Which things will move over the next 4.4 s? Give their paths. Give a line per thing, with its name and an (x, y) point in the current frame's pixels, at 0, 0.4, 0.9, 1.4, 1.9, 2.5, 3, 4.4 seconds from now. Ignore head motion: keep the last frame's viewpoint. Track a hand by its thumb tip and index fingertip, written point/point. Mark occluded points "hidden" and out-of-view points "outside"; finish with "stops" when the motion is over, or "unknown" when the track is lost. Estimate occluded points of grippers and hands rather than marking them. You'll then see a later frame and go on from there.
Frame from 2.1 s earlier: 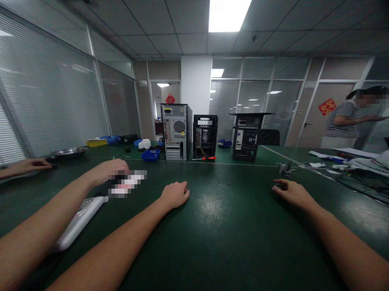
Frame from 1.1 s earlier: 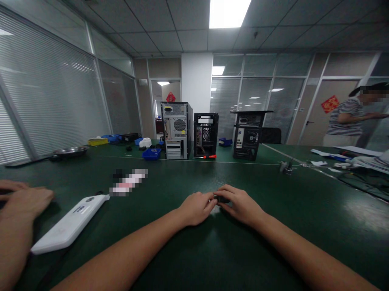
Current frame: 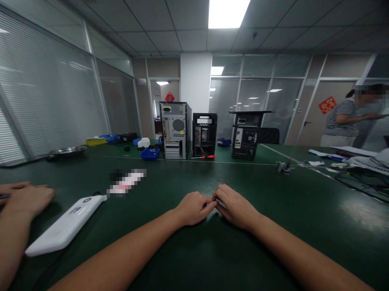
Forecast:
small stack of metal pieces: (216, 201) (244, 192) (265, 186) (272, 187) stops
left hand: (217, 204)/(211, 212) (212, 204)/(206, 207) (202, 200)/(197, 203) stops
right hand: (217, 205)/(214, 203) (231, 192)/(229, 195) (265, 180)/(263, 185) (274, 177)/(275, 175) (271, 182)/(270, 180) (270, 183)/(270, 182) (268, 182)/(269, 184) (282, 178)/(283, 179)

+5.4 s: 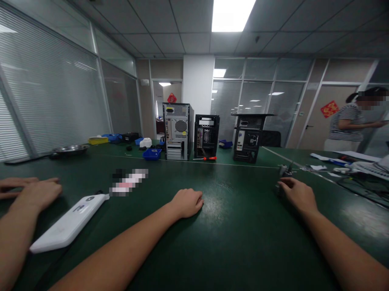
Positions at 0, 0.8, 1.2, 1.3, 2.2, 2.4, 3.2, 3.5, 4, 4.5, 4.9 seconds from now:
right hand: (280, 183)/(280, 180) (278, 182)/(277, 179) (276, 182)/(276, 181) (275, 182)/(275, 180) (271, 183)/(272, 181) (271, 183)/(271, 182) (273, 185)/(273, 184) (271, 184)/(270, 183) (273, 184)/(272, 181) stops

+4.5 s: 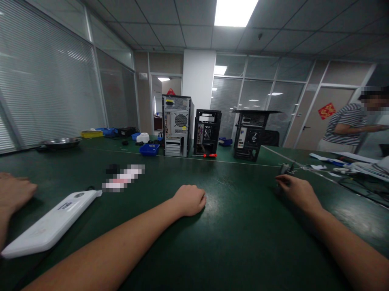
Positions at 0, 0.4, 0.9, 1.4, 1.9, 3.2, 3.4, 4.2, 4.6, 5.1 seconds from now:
small stack of metal pieces: (279, 187) (279, 187) (279, 187) (279, 187) (279, 187) (279, 187) (279, 187) (278, 184) (255, 181) (221, 201)
left hand: (207, 199)/(200, 201) (207, 199)/(200, 201) (207, 199)/(200, 201) (207, 199)/(200, 201) (206, 199)/(200, 201) (206, 199)/(200, 201) (207, 199)/(200, 201) (206, 199)/(200, 201) (211, 198)/(204, 202) (223, 208)/(219, 205)
right hand: (279, 182)/(276, 179) (279, 181)/(277, 179) (278, 183)/(277, 180) (276, 184)/(275, 181) (277, 183)/(276, 180) (280, 182)/(279, 183) (278, 183)/(278, 184) (275, 188)/(278, 182) (255, 183)/(250, 175) (230, 207)/(218, 200)

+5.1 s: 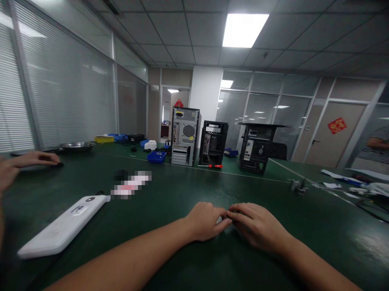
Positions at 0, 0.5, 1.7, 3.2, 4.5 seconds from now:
small stack of metal pieces: (229, 216) (227, 216) hidden (287, 209) (287, 209)
right hand: (239, 223)/(226, 214) (236, 223)/(224, 211) (241, 213)/(238, 211) (292, 191)/(288, 196) (288, 203)/(287, 201)

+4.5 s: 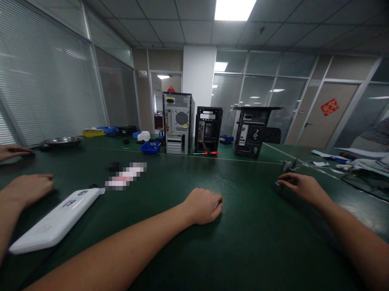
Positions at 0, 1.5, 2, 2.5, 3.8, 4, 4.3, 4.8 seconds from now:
small stack of metal pieces: (279, 186) (279, 186) (279, 186) hidden (223, 192) (224, 193) (222, 198) (241, 183)
left hand: (223, 207)/(219, 203) (223, 208)/(220, 204) (222, 208)/(220, 204) (223, 208)/(219, 204) (224, 198)/(220, 198) (222, 200)/(219, 201) (223, 203)/(217, 205) (223, 197)/(217, 202)

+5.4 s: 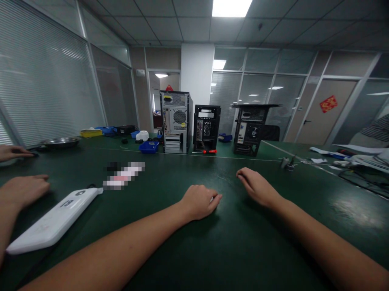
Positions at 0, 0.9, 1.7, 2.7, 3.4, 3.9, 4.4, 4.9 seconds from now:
small stack of metal pieces: (259, 182) (281, 183) (281, 183) (281, 183) (281, 183) (280, 182) (279, 181) (247, 182)
right hand: (240, 179)/(237, 179) (294, 167)/(289, 168) (282, 176)/(279, 173) (282, 176)/(281, 174) (283, 176)/(284, 175) unknown

